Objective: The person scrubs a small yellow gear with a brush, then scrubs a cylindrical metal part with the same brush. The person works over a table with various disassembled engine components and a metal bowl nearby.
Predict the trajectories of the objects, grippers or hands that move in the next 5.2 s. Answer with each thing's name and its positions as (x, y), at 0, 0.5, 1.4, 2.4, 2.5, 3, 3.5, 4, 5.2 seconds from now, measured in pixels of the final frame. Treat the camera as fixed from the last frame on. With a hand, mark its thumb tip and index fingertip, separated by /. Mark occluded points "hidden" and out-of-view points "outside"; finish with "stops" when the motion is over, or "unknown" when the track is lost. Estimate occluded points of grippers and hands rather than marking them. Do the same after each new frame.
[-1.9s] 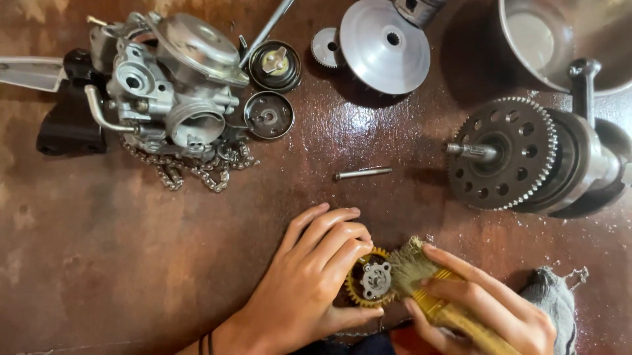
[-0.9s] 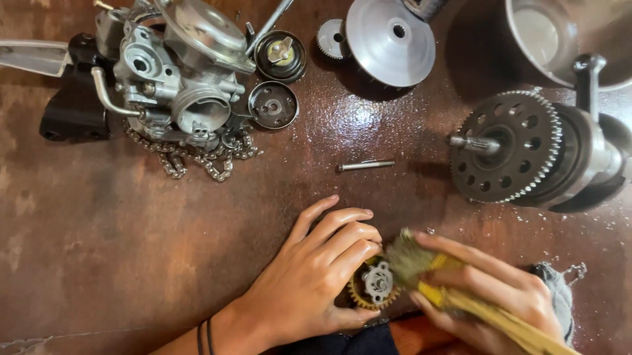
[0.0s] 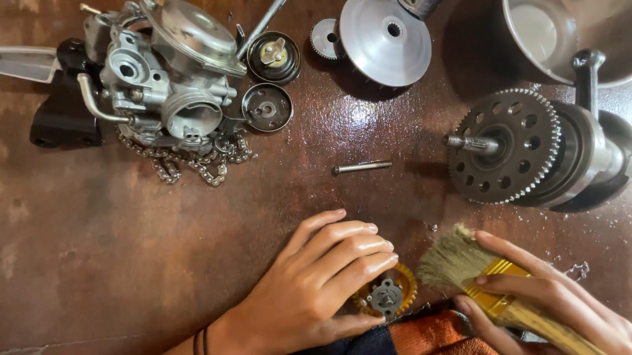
small yellow gear with metal hub: (387, 292) (375, 262) (376, 244) (368, 242) (367, 243) (366, 253) (366, 257) (369, 256) (366, 262)
yellow wooden paintbrush: (499, 288) (479, 279) (472, 272) (451, 287) (424, 301) (437, 267) (424, 297) (426, 301) (434, 283)
left hand: (377, 323)/(388, 256) (378, 296)/(369, 222) (361, 272)/(377, 217) (373, 277)/(359, 211) (357, 279)/(361, 214) (374, 285)/(358, 222) (371, 290)/(363, 225) (365, 290)/(368, 210) (354, 292)/(365, 219)
right hand: (463, 292)/(486, 278) (453, 290)/(471, 275) (449, 280)/(465, 265) (420, 294)/(442, 280) (401, 304)/(421, 288) (401, 274)/(418, 277) (410, 308)/(417, 293) (412, 318)/(419, 298) (421, 309)/(420, 287)

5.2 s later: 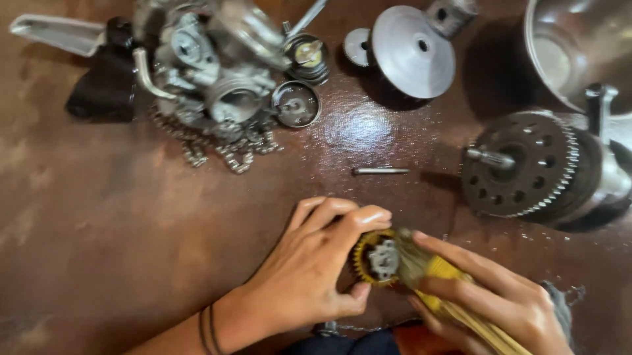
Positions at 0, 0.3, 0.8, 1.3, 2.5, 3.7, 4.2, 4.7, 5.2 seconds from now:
yellow wooden paintbrush: (439, 283) (440, 291) (441, 294) (436, 296) (437, 285) (435, 270) (432, 307) (428, 290) (463, 293)
left hand: (364, 286)/(383, 216) (354, 277)/(384, 202) (355, 276)/(382, 213) (378, 295)/(385, 223) (374, 298)/(379, 231) (374, 292)/(385, 221) (370, 292)/(389, 221) (379, 291)/(390, 222) (379, 295)/(392, 224)
right hand: (425, 308)/(427, 285) (423, 312)/(430, 296) (420, 313)/(426, 295) (413, 308)/(424, 295) (421, 310)/(428, 293) (409, 286)/(431, 276) (413, 339)/(426, 324) (409, 305)/(421, 291) (425, 300)/(448, 297)

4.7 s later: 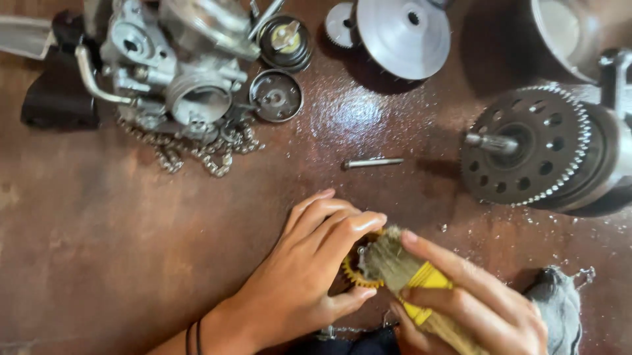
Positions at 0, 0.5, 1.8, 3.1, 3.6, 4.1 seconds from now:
small yellow gear with metal hub: (365, 262) (370, 258) (374, 255) (374, 253) (374, 249) (378, 256)
yellow wooden paintbrush: (425, 292) (464, 295) (452, 310) (445, 314) (443, 314) (530, 330)
left hand: (371, 294)/(380, 219) (371, 299)/(382, 222) (373, 293)/(378, 219) (369, 294)/(388, 215) (370, 296)/(389, 210) (388, 287)/(386, 249)
right hand: (404, 308)/(418, 294) (421, 303)/(447, 299) (437, 333)/(448, 312) (433, 332)/(430, 303) (427, 342)/(430, 318) (503, 345)/(519, 326)

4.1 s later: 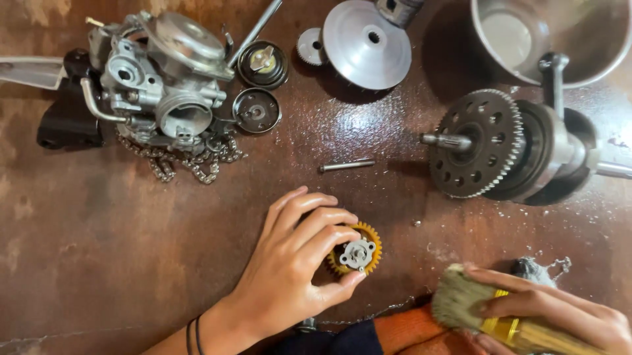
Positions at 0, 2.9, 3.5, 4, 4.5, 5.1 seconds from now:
small yellow gear with metal hub: (355, 251) (479, 222) stops
yellow wooden paintbrush: (502, 316) outside outside (426, 291) (443, 301) (431, 297)
cylindrical metal piston: (399, 9) outside (365, 246) (356, 269) (365, 271) (362, 267)
left hand: (358, 275)/(352, 240) (434, 45)/outside (382, 286)/(371, 217) (369, 302)/(386, 237) (371, 301)/(378, 238) (365, 302)/(372, 195)
right hand: (479, 332)/(492, 312) outside (557, 30)/(563, 16) (405, 320)/(415, 295) (404, 310)/(417, 292) (414, 318)/(417, 295)

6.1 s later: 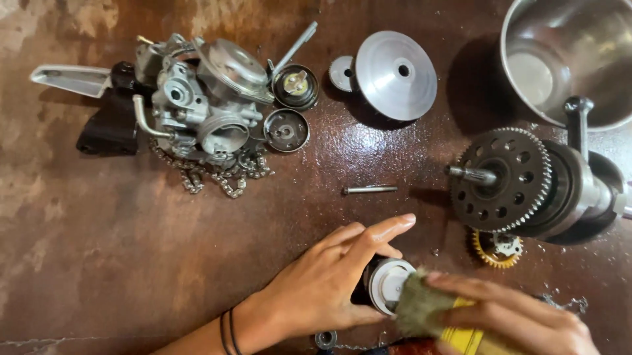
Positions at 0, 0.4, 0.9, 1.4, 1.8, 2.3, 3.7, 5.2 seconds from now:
yellow wooden paintbrush: (462, 323) (452, 299) (462, 325) (543, 303) (491, 306) (491, 317) (467, 321) (463, 339)
cylindrical metal piston: (388, 285) (382, 284) (386, 283) (396, 284) (398, 283) (399, 286) (393, 289) (400, 292)
left hand: (384, 316)/(403, 221) (391, 316)/(406, 229) (390, 314)/(398, 255) (389, 317)/(403, 259) (373, 314)/(410, 245) (388, 318)/(411, 259) (391, 323)/(395, 260) (384, 323)/(405, 263)
right hand: (440, 339)/(442, 320) (432, 325)/(436, 303) (438, 334)/(444, 310) (509, 302)/(529, 289) (471, 321)/(483, 308) (454, 326)/(470, 311) (435, 332)/(447, 315) (449, 340)/(449, 317)

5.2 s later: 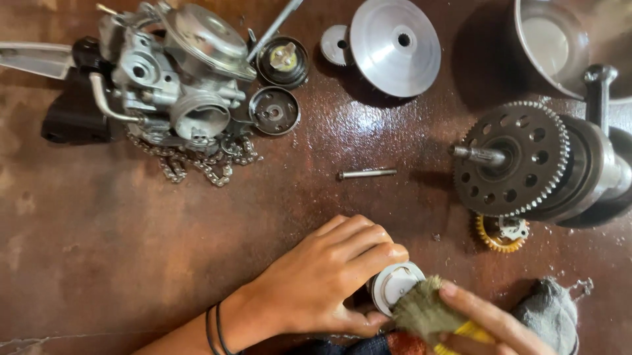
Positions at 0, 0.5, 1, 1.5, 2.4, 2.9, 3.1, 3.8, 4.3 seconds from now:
yellow wooden paintbrush: (462, 332) (444, 339) (496, 323) (446, 333) (499, 326) (427, 337) (442, 310) (430, 330) (431, 304)
cylindrical metal piston: (396, 288) (395, 288) (391, 283) (379, 286) (387, 286) (385, 278) (377, 290) (376, 280) (372, 286)
left hand: (379, 321)/(402, 258) (378, 322)/(404, 257) (395, 311)/(394, 249) (394, 316)/(385, 251) (392, 323)/(415, 241) (383, 330)/(407, 235) (387, 318)/(412, 234) (381, 319)/(408, 222) (388, 325)/(403, 214)
right hand: (448, 333)/(448, 310) (475, 321)/(481, 307) (500, 348)/(500, 335) (416, 325)/(442, 298) (469, 327)/(508, 309) (419, 331)/(423, 310) (415, 319)/(430, 286) (414, 320)/(424, 280) (404, 308)/(416, 278)

